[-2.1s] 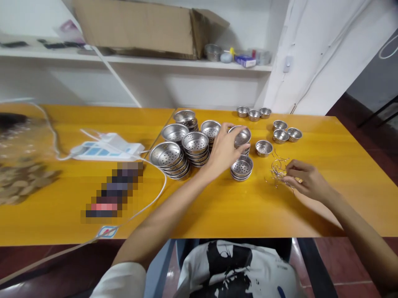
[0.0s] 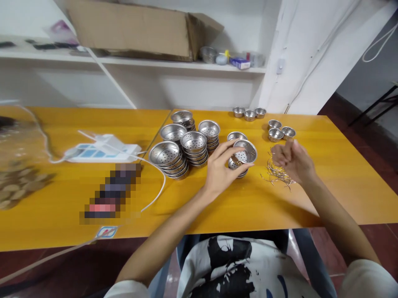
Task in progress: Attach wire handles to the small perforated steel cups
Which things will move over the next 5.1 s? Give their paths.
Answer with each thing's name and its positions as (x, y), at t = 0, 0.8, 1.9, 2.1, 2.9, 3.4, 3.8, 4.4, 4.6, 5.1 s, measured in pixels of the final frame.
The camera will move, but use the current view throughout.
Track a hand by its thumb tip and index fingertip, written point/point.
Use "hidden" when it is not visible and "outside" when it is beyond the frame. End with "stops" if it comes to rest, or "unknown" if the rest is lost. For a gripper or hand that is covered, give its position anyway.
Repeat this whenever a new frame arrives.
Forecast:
small perforated steel cup: (244, 152) (234, 159) (213, 154) (213, 154) (213, 154) (213, 154) (213, 154) hidden hidden hidden
small perforated steel cup: (275, 134) (275, 134) (267, 136) (253, 153) (249, 174) (249, 178) (249, 181) (214, 151) stops
small perforated steel cup: (288, 132) (288, 132) (288, 132) (288, 132) (288, 132) (288, 132) (288, 132) (288, 132) (285, 132) (249, 165)
stack of perforated steel cups: (239, 170) (235, 164) (213, 160) stops
left hand: (251, 162)/(244, 151) (238, 169)/(230, 165) (247, 177)/(254, 167) (254, 170)/(243, 143) (249, 189)/(259, 162) (253, 198)/(260, 170) (249, 200)/(258, 170) (219, 158)/(223, 144) (222, 157)/(227, 143) (251, 177)/(245, 140)
right hand: (292, 141)/(289, 159) (255, 143)/(253, 134) (269, 142)/(267, 143) (262, 160)/(253, 164) (255, 188)/(257, 185) (259, 190)/(260, 194) (290, 166)/(287, 176) (297, 132)/(296, 131) (284, 137)/(286, 137) (261, 171)/(250, 178)

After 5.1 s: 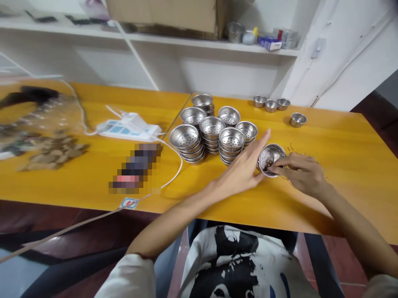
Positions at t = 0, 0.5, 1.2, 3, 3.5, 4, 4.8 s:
small perforated steel cup: (272, 160) (267, 164) (267, 161) (246, 124) stops
small perforated steel cup: (259, 102) (259, 102) (259, 102) (259, 102) (259, 102) (260, 120) (268, 171)
small perforated steel cup: (271, 105) (271, 105) (271, 105) (271, 105) (271, 105) (270, 121) (286, 153)
small perforated steel cup: (283, 104) (283, 104) (283, 104) (283, 104) (281, 102) (291, 133) (291, 133)
left hand: (269, 173)/(271, 132) (260, 173)/(268, 154) (259, 168)/(271, 160) (248, 183)/(250, 185) (248, 189)/(251, 190) (248, 187)/(253, 187) (265, 173)/(270, 158)
right hand: (281, 168)/(269, 174) (276, 159)/(273, 169) (294, 161)/(295, 182) (245, 123)/(248, 126) (266, 109)/(268, 101) (264, 127)/(263, 126) (268, 172)/(264, 172)

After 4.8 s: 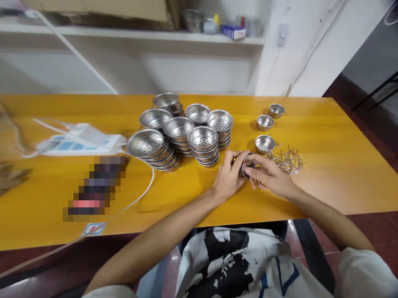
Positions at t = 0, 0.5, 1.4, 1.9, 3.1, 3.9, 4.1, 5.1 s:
small perforated steel cup: (245, 166) (244, 166) (197, 107) stops
small perforated steel cup: (265, 144) (265, 144) (265, 144) (265, 144) (265, 144) (263, 143) (255, 134) (201, 131)
small perforated steel cup: (265, 123) (265, 123) (264, 122) (241, 139) (246, 169) (179, 121) (176, 120) (176, 120)
left hand: (247, 167)/(249, 151) (242, 167)/(249, 153) (207, 121)/(198, 97) (247, 159)/(232, 112) (253, 179)/(273, 174) (186, 129)/(178, 114) (233, 167)/(230, 126) (209, 139)/(201, 132)
right hand: (246, 167)/(243, 167) (254, 159)/(264, 172) (263, 122)/(264, 123) (255, 143)/(247, 148) (268, 170)/(271, 188) (265, 147)/(265, 150) (256, 152)/(256, 153) (279, 155)/(282, 159)

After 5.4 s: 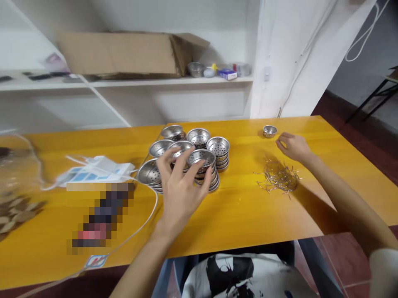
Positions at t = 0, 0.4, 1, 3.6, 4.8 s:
small perforated steel cup: (269, 131) (256, 149) (239, 194) hidden hidden
stack of perforated steel cups: (151, 175) (151, 175) (151, 175) (164, 172) (174, 159)
stack of perforated steel cups: (182, 160) (182, 160) (182, 160) (189, 157) (196, 147)
stack of perforated steel cups: (199, 142) (199, 142) (199, 142) (199, 135) (197, 125)
stack of perforated steel cups: (219, 154) (219, 154) (219, 154) (218, 145) (217, 126)
stack of perforated steel cups: (205, 175) (205, 175) (205, 175) (210, 162) (216, 143)
small perforated steel cup: hidden hidden hidden (162, 158) (172, 149)
left hand: (209, 167)/(209, 162) (239, 199)/(233, 173) (241, 202)/(251, 176) (148, 159)/(167, 155) (160, 147)/(173, 148)
right hand: (276, 142)/(276, 144) (261, 157)/(259, 156) (244, 211)/(248, 208) (199, 185)/(229, 143) unknown

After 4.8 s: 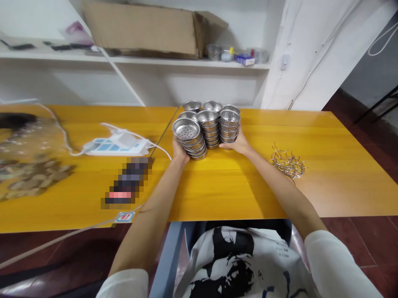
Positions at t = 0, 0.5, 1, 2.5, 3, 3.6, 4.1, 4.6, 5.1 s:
stack of perforated steel cups: (190, 138) (187, 130) (191, 127) (190, 131) (193, 123) (197, 127) stops
stack of perforated steel cups: (209, 129) (210, 121) (210, 121) (210, 126) (211, 118) stops
stack of perforated steel cups: (213, 108) (214, 108) (214, 108) (211, 105) (210, 98) stops
stack of perforated steel cups: (192, 107) (194, 107) (194, 107) (193, 105) (195, 99) stops
stack of perforated steel cups: (231, 110) (233, 110) (233, 110) (229, 106) (227, 100) stops
stack of perforated steel cups: (229, 127) (230, 128) (230, 128) (229, 123) (228, 115) (229, 120) stops
small perforated steel cup: (187, 129) (189, 119) (191, 118) (186, 123) (190, 116) stops
left hand: (177, 126)/(188, 128) (202, 150)/(179, 133) (199, 152)/(175, 135) (210, 146)/(194, 132) (210, 139)/(195, 125) (211, 157)/(206, 147) (230, 156)/(235, 156) stops

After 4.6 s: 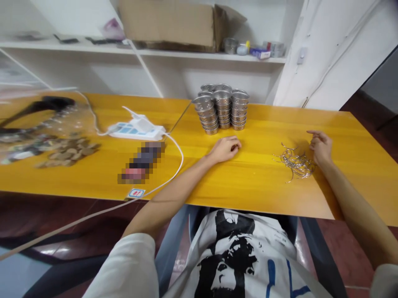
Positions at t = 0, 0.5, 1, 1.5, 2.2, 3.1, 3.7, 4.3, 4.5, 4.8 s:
small perforated steel cup: (203, 102) (203, 102) (202, 103) (197, 95) (250, 156) (254, 164) (261, 167) (260, 165) (257, 162) (249, 163)
curved wire handle: hidden hidden hidden hidden hidden (265, 162) (263, 164) (268, 164) (261, 159) (254, 163)
left hand: (235, 149)/(240, 150) (234, 148)/(239, 150) (216, 124)/(209, 111) (200, 103)/(193, 103) (250, 167)/(246, 154) (251, 176)/(260, 160) (254, 180)/(263, 163) (257, 174)/(262, 158) (258, 176)/(259, 157) (250, 174)/(256, 156)
right hand: (310, 137)/(310, 134) (303, 154)/(304, 143) (293, 146)/(293, 145) (291, 147)/(288, 147) (279, 157)/(274, 159) (263, 163)/(263, 165) (262, 163)/(262, 167) (263, 159)/(265, 158) (261, 155)/(261, 155) (258, 165)/(258, 156)

